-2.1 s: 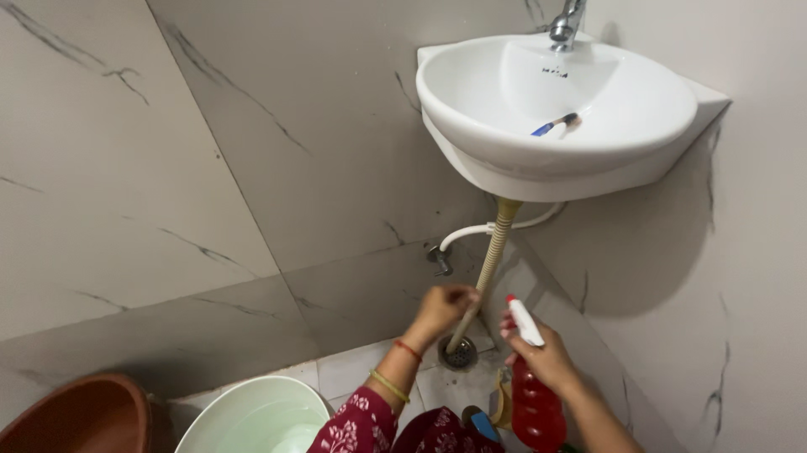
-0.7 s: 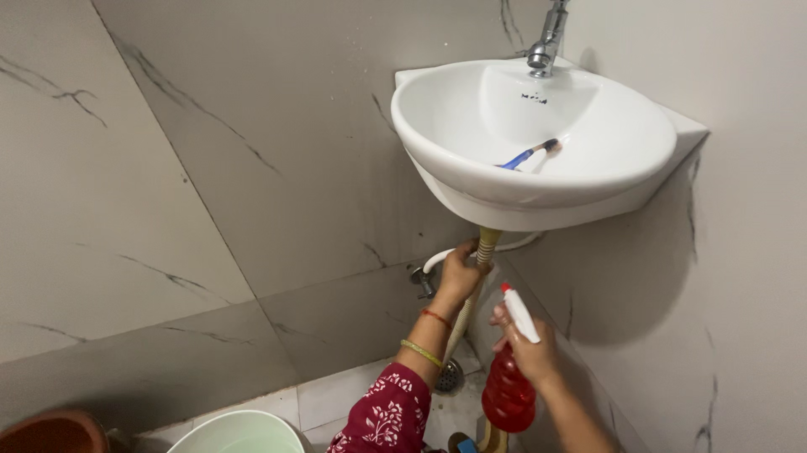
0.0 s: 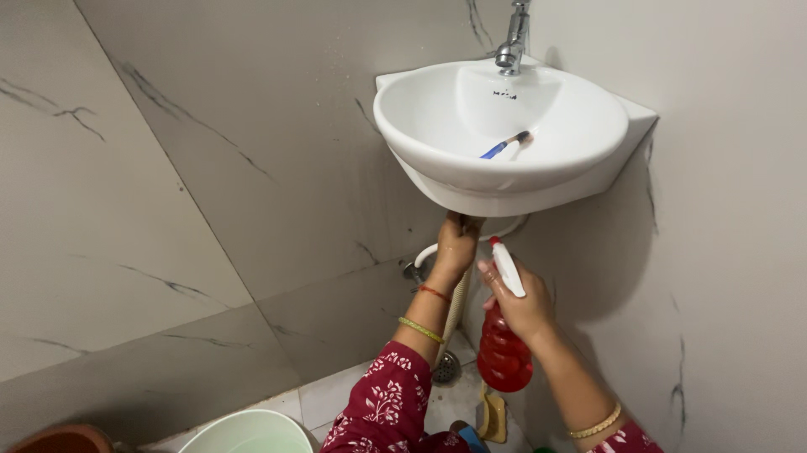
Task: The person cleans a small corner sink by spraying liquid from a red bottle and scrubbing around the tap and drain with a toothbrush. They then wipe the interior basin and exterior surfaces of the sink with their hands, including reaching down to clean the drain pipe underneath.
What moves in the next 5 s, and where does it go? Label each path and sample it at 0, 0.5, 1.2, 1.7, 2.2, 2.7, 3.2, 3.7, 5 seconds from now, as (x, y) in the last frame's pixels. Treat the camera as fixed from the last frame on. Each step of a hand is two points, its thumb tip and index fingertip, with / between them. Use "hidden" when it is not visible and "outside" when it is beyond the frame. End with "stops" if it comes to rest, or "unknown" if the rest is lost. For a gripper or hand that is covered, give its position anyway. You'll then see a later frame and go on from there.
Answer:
red spray bottle with white trigger head: (504, 330) (507, 336) (503, 370) (498, 381) (502, 385) (509, 405) (522, 416) (521, 431) (520, 430)
left hand: (479, 221)/(470, 199) (470, 232)/(468, 209) (472, 252)/(468, 231) (466, 281)/(461, 264) (466, 290)/(464, 277) (471, 309)/(468, 293) (465, 322)/(465, 314) (480, 336)/(487, 329) (432, 350)/(436, 341)
right hand: (483, 265)/(486, 264) (490, 269)/(493, 270) (483, 296)/(484, 312) (477, 316)/(480, 323) (472, 326)/(476, 328) (477, 339)/(483, 346) (478, 352)/(487, 365) (473, 366)/(484, 380) (473, 373)/(486, 385)

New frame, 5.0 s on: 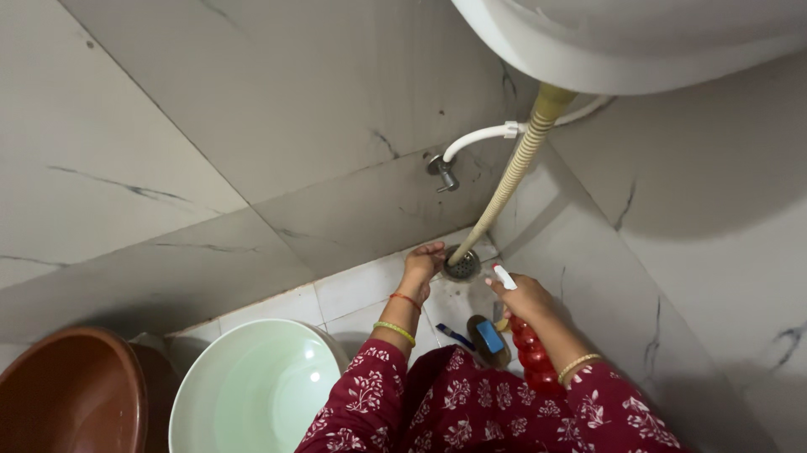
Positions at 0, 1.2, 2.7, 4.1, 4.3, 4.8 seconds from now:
red spray bottle with white trigger head: (530, 341) (541, 320) (530, 289) (537, 280) (537, 276) (549, 270)
left hand: (438, 255)/(443, 246) (448, 240)/(453, 232) (505, 264)/(497, 238) (562, 292)/(549, 261) (566, 291)/(545, 256) (575, 288)/(554, 249)
right hand: (487, 284)/(498, 296) (516, 259)/(518, 265) (516, 220)/(516, 234) (547, 209)/(542, 213) (559, 205)/(551, 208) (578, 197)/(565, 200)

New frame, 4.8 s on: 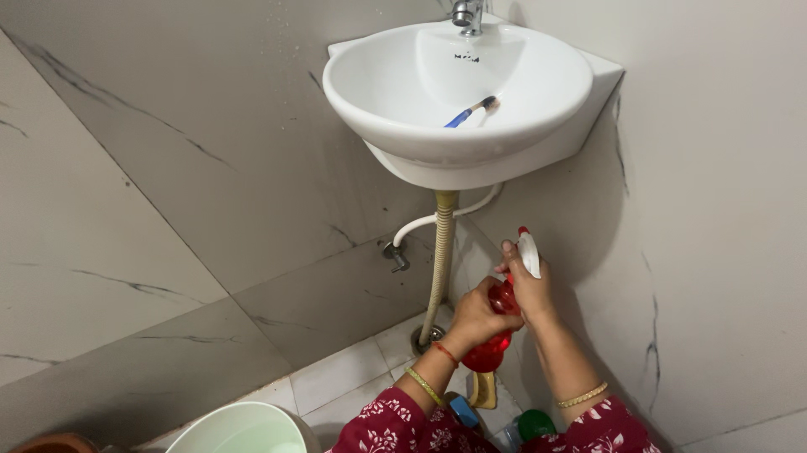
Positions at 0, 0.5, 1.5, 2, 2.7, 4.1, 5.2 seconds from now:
red spray bottle with white trigger head: (499, 311) (501, 307) (512, 299) (522, 303) (406, 312) (491, 294) (504, 285)
left hand: (521, 323)/(503, 292) (521, 321)/(501, 286) (538, 313)/(508, 277) (544, 319)/(505, 247) (428, 276)/(427, 249) (577, 247)/(541, 229) (598, 242)/(569, 211)
right hand: (506, 243)/(503, 248) (507, 244)/(503, 249) (516, 242)/(510, 247) (522, 239)/(517, 228) (533, 212)/(547, 174) (553, 140)/(624, 88) (598, 146)/(596, 111)

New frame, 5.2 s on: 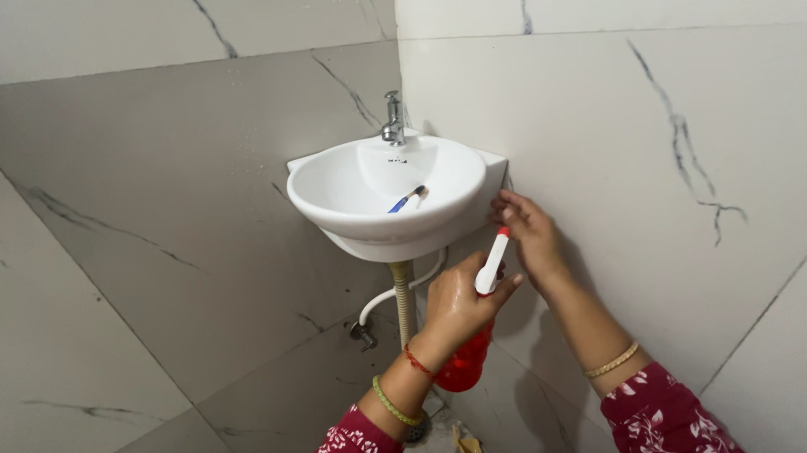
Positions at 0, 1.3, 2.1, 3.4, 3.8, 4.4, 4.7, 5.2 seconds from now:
red spray bottle with white trigger head: (470, 327) (341, 383) (328, 376) (295, 334) (253, 263) (254, 294) (318, 163) (489, 30)
left hand: (521, 280)/(500, 265) (360, 325)/(348, 326) (315, 307)/(327, 319) (316, 276)/(314, 299) (277, 224)/(286, 248) (294, 232)/(285, 268) (358, 38)/(308, 87) outside
right hand: (510, 219)/(503, 197) (450, 234)/(451, 200) (456, 229)/(459, 203) (460, 205)/(459, 194) (542, 242)/(539, 234) (432, 280)/(420, 251) (314, 188)/(321, 173) outside/(424, 11)

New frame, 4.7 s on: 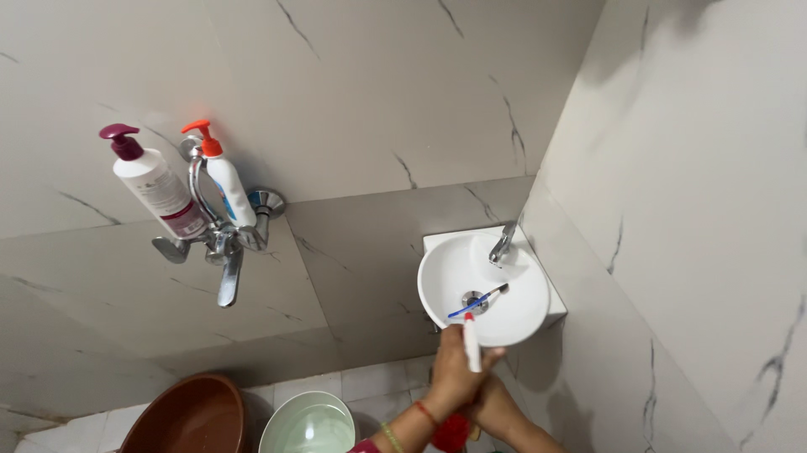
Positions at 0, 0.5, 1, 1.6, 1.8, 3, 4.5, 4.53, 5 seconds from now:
red spray bottle with white trigger head: (459, 396) (564, 402) (575, 404) (520, 394) (518, 380) (570, 365) (569, 330) stops
left hand: (501, 348)/(466, 326) (537, 374)/(517, 324) (443, 313)/(434, 313) (452, 309)/(454, 296) (453, 308)/(448, 301) stops
right hand: (453, 398)/(457, 364) (543, 345)/(550, 319) (534, 356)/(550, 345) (477, 356)/(497, 336) (473, 324)/(508, 323) (536, 294)/(542, 303) (528, 273)/(542, 288) stops

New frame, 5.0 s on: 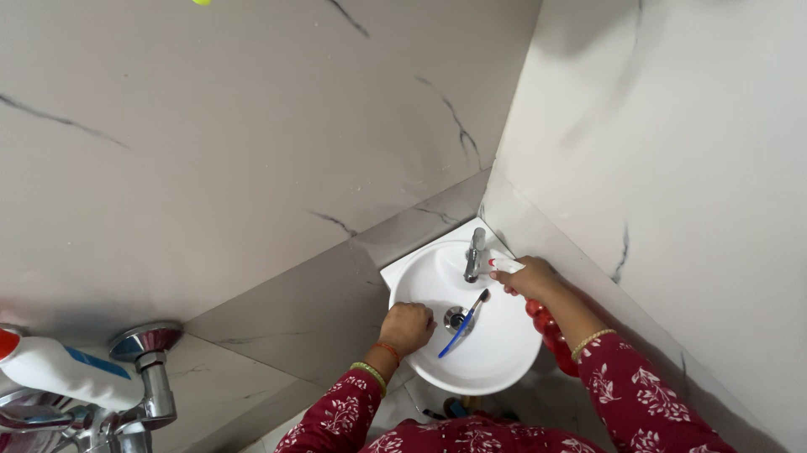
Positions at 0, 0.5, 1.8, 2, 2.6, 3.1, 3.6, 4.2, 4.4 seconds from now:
red spray bottle with white trigger head: (542, 318) (543, 318) (427, 300) (381, 296) (451, 312) (574, 322) (542, 331) (542, 312) (544, 317)
left hand: (434, 325)/(424, 326) (433, 323)/(423, 325) (443, 281)/(432, 255) (397, 262)/(391, 233) (485, 265)/(452, 231) (441, 292)/(432, 279) (428, 323)/(423, 320) stops
right hand: (492, 276)/(505, 282) (490, 276)/(502, 282) (399, 254)/(436, 230) (413, 252)/(427, 213) (448, 306)/(450, 269) (549, 307)/(539, 272) (494, 306)/(509, 303) (496, 272)/(504, 270) (502, 282)/(506, 289)

